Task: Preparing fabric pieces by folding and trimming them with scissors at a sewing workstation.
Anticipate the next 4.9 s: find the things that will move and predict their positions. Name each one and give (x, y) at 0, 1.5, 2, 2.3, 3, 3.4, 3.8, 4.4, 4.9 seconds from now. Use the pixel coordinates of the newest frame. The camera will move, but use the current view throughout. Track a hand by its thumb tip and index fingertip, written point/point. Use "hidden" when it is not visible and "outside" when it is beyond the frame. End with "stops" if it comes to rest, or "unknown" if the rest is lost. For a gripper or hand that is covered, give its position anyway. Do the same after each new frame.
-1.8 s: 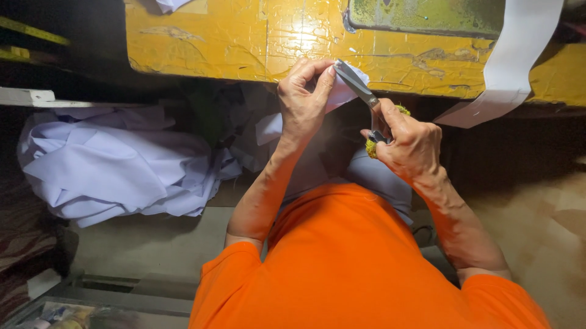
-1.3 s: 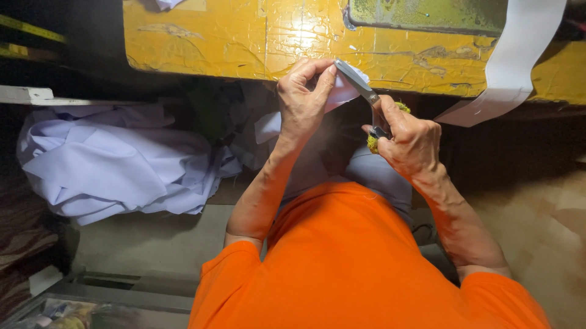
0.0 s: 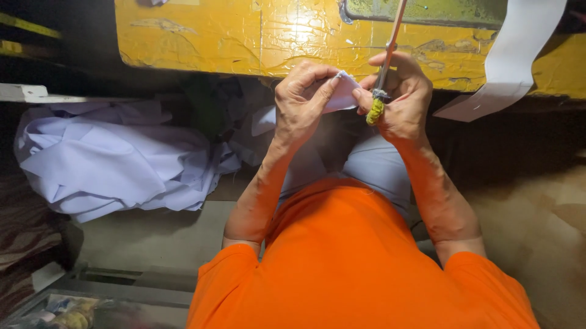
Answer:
scissors with yellow-wrapped handles: (387, 59) (349, 49) (352, 45) (366, 51) (362, 47) (396, 53) (478, 10) (493, 12) (493, 12)
white sewn fabric strip: (339, 95) (322, 104) (329, 88) (329, 90) (338, 86) (323, 86) (308, 87) (332, 99) (355, 57)
left hand: (336, 79)/(337, 72) (320, 76)/(324, 78) (326, 77)/(329, 80) (324, 74)/(327, 77) (336, 79)/(337, 85) (319, 69)/(321, 69) (296, 26)/(300, 32) outside (341, 60)/outside
right hand: (352, 91)/(372, 65) (320, 75)/(342, 40) (324, 73)/(343, 41) (340, 77)/(355, 45) (338, 74)/(354, 45) (389, 84)/(392, 54) (457, 63)/(490, 55) (357, 131)/(391, 32) (349, 63)/(359, 85)

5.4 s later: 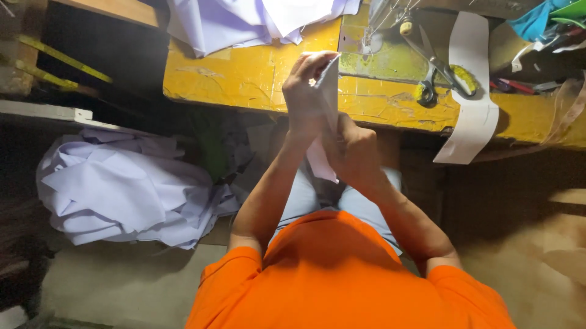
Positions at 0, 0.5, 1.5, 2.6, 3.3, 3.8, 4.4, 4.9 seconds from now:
white sewn fabric strip: (327, 110) (320, 148) (328, 136) (362, 136) (363, 138) (366, 140) (359, 130) (355, 136)
left hand: (331, 68)/(331, 54) (345, 100)/(345, 94) (328, 92)/(332, 75) (355, 111)/(359, 113) (365, 120)/(368, 117) (366, 122)/(373, 119) (358, 98)/(359, 88) (354, 113)/(359, 100)
right hand: (323, 134)/(331, 132) (351, 94)/(348, 90) (313, 165)/(349, 94) (375, 82)/(373, 100) (373, 86)/(371, 108) (375, 85)/(374, 103) (388, 98)/(377, 116) (361, 112)/(362, 123)

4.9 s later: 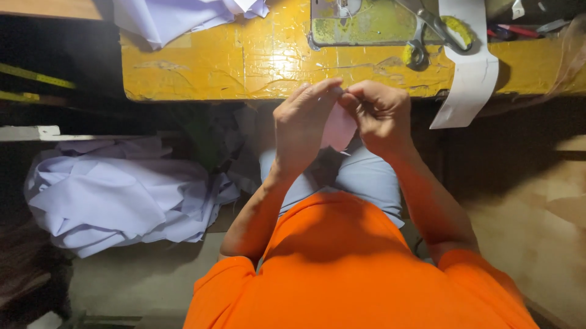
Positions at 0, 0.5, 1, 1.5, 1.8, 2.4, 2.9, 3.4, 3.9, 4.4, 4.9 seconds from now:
scissors with yellow-wrapped handles: (428, 20) (419, 33) (419, 37) (361, 91) (358, 95) (359, 84) (357, 82) (360, 83) (358, 80) (357, 84) (355, 87)
white sewn fabric strip: (339, 123) (291, 89) (301, 80) (304, 86) (306, 87) (323, 100) (326, 101) (329, 106) (327, 104) (328, 108) (327, 112)
left hand: (334, 98)/(337, 83) (284, 38)/(284, 52) (297, 23)/(304, 27) (302, 30)/(311, 33) (304, 35)/(313, 39) (327, 66)/(330, 58) (330, 74)/(331, 66) (327, 72)/(332, 68) (329, 72)/(330, 62) (323, 74)/(326, 70) (323, 75)/(327, 71)
right hand: (342, 95)/(344, 107) (409, 18)/(424, 13) (413, 36)/(417, 32) (357, 88)/(358, 101) (350, 91)/(356, 98) (344, 85)/(349, 100) (349, 89)/(352, 104) (353, 92)/(355, 105) (342, 92)/(343, 107) (348, 95)/(350, 111) (356, 89)/(355, 108)

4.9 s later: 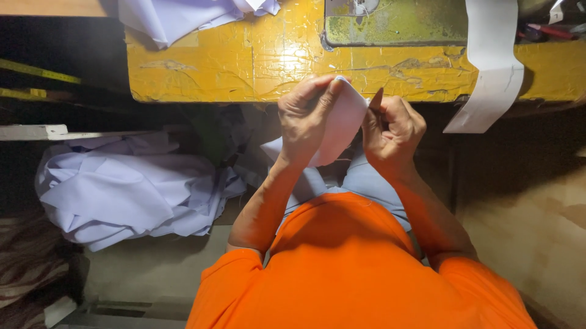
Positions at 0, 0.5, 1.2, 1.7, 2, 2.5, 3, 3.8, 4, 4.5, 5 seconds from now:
scissors with yellow-wrapped handles: (375, 106) (375, 105) (373, 101) (374, 101) (374, 102) (371, 105) (365, 107) (364, 104) (428, 64) (448, 25) (448, 25)
white sewn fabric strip: (341, 123) (342, 125) (344, 121) (346, 121) (346, 122) (344, 128) (337, 124) (335, 118) (324, 98) (343, 99) (367, 100)
left hand: (338, 85)/(343, 80) (342, 88)/(349, 83) (341, 86)/(345, 77) (341, 83)/(345, 74) (341, 85)/(343, 76) (332, 86)/(343, 81) (326, 86)/(335, 80) (325, 78)/(332, 73) (318, 72)/(320, 63) (339, 74)/(339, 67) (350, 83)/(353, 77)
right hand: (373, 100)/(370, 119) (369, 104)/(370, 125) (360, 105)/(363, 121) (365, 107)/(363, 119) (362, 108)/(364, 121) (368, 108)/(363, 123) (363, 107)/(362, 125) (355, 106)/(354, 117) (416, 58)/(422, 64) (346, 66)/(350, 66) (387, 58)/(388, 66)

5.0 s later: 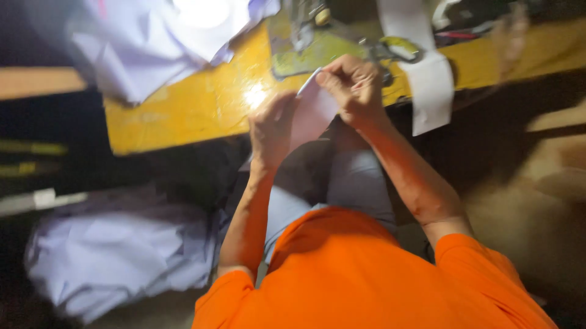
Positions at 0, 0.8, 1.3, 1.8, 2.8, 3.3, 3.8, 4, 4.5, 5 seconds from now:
white sewn fabric strip: (312, 111) (336, 120) (345, 115) (347, 116) (371, 107) (345, 125) (302, 145) (298, 140) (290, 124) (292, 127)
left hand: (296, 101)/(297, 96) (339, 75)/(341, 65) (342, 71)/(348, 67) (344, 73)/(351, 66) (380, 61)/(388, 56) (338, 93)/(341, 88) (290, 121)/(294, 118) (286, 115)/(288, 111) (282, 104)/(279, 97) (282, 106)/(282, 103)

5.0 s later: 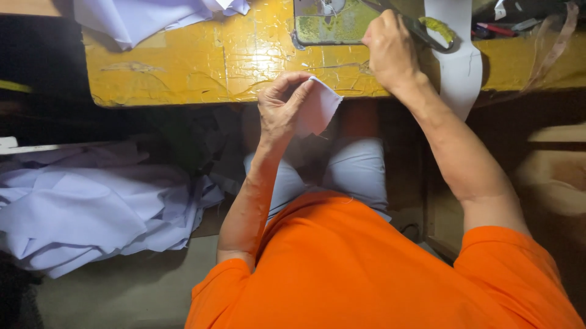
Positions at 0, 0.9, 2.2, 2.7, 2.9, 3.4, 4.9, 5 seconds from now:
white sewn fabric strip: (318, 108) (320, 105) (323, 111) (326, 116) (326, 121) (328, 123) (316, 61) (317, 60)
left hand: (311, 83)/(311, 79) (315, 82)/(316, 77) (320, 86)/(324, 85) (326, 96)/(328, 92) (328, 100)/(328, 96) (332, 103)/(331, 99) (238, 65)/(240, 63) (237, 61)/(241, 60)
right hand: (367, 34)/(372, 39) (332, 72)/(329, 73) (345, 85)/(352, 96) (333, 95)/(335, 95) (333, 102)/(335, 104) (337, 104)/(338, 103) outside outside

